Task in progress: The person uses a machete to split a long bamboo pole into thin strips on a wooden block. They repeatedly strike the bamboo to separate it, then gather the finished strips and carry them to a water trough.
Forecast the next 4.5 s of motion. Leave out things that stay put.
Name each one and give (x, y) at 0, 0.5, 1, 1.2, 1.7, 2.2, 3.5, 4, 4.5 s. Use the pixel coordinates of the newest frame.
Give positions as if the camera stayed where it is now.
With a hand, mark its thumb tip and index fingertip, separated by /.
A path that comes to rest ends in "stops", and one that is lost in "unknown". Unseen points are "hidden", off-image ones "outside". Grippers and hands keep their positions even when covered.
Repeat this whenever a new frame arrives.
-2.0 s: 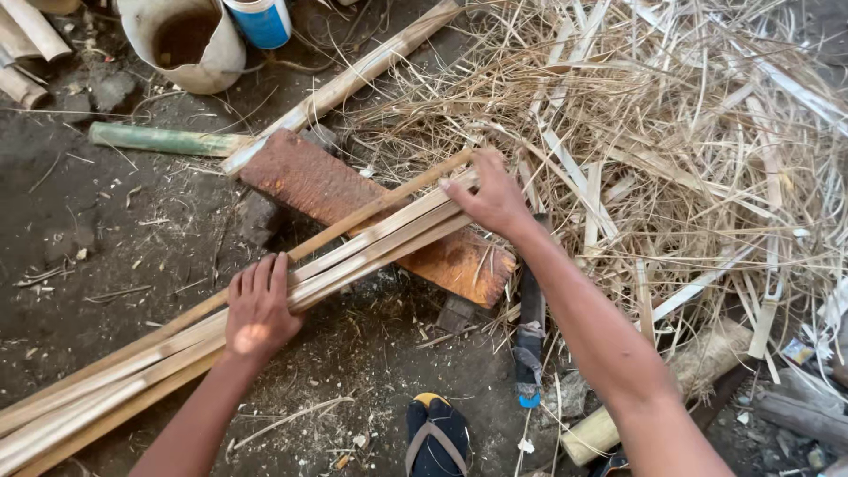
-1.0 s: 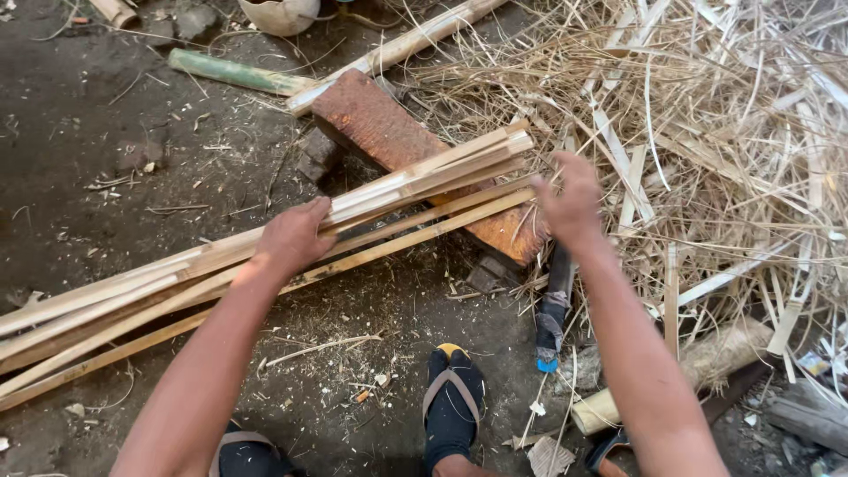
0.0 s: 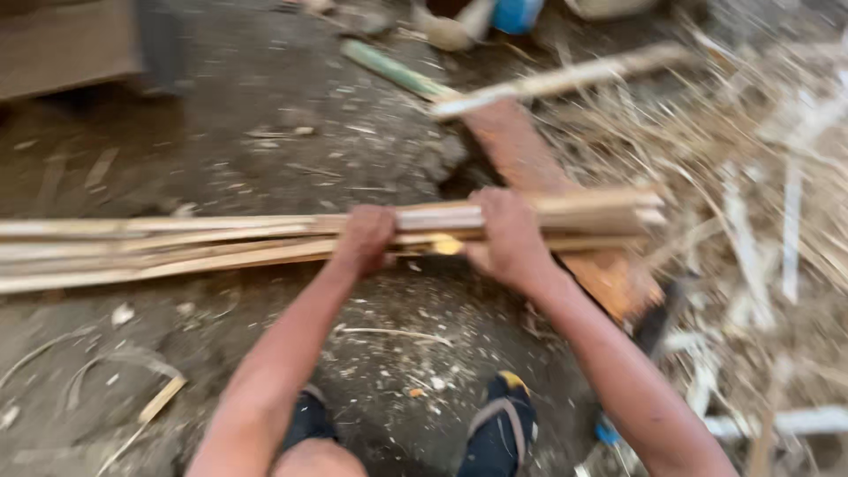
bundle of long split bamboo strips: (311, 238) (203, 252) (117, 290) (105, 275) (76, 262) (135, 261) hidden hidden hidden
left hand: (388, 255)/(393, 217) (290, 235)/(247, 231) (68, 304)/(112, 275) (70, 278)/(110, 233) (129, 251)/(164, 233) (315, 296)/(335, 266) unknown
right hand: (470, 245)/(483, 193) (409, 255)/(387, 224) (470, 314)/(448, 256) (489, 297)/(472, 223) (52, 270)/(90, 183) (249, 274)/(237, 239) unknown

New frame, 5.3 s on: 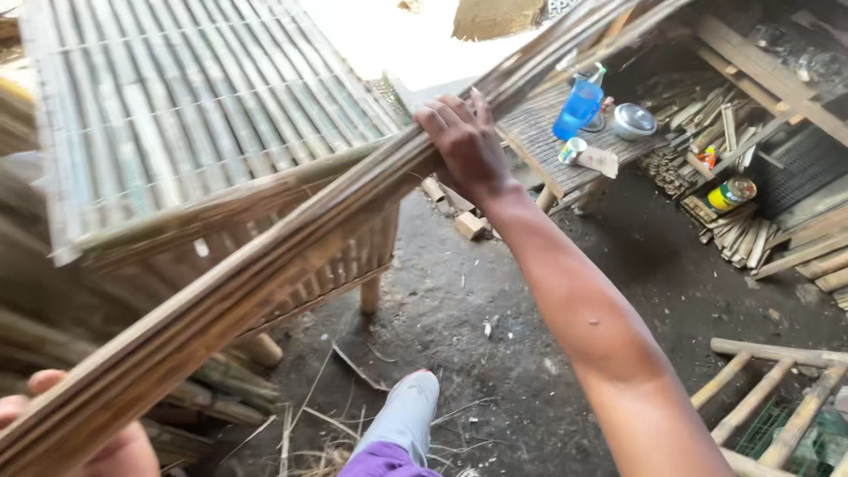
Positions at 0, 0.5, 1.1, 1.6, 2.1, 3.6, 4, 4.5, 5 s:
bundle of long split bamboo strips: (358, 196) (404, 81) (434, 12) outside outside outside outside outside outside
left hand: (17, 438)/(25, 414) (348, 104)/(344, 96) outside outside outside outside outside outside outside
right hand: (430, 132)/(417, 107) (498, 3)/outside outside outside outside outside outside outside outside

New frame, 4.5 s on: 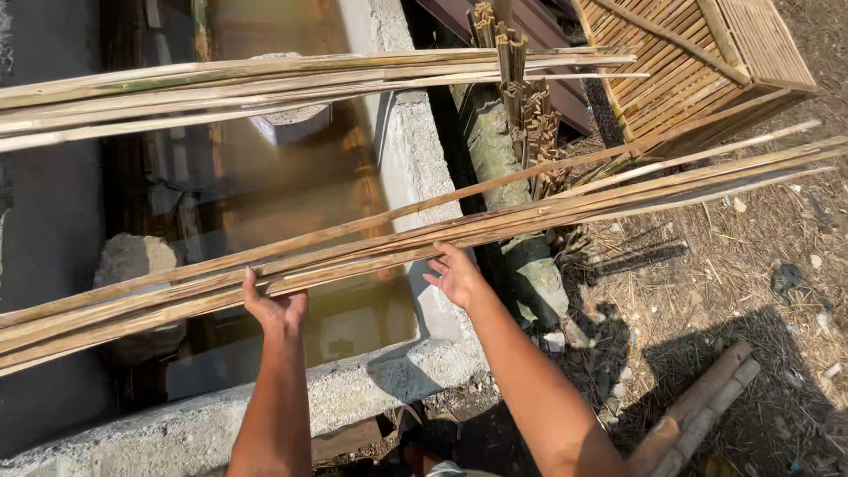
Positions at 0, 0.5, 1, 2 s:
left hand: (240, 263)/(251, 258) (305, 274)/(323, 283) (481, 318)/(492, 322) (601, 332)/(598, 338)
right hand: (441, 236)/(438, 232) (423, 265)/(416, 264) (540, 330)/(522, 316) (646, 354)/(636, 342)

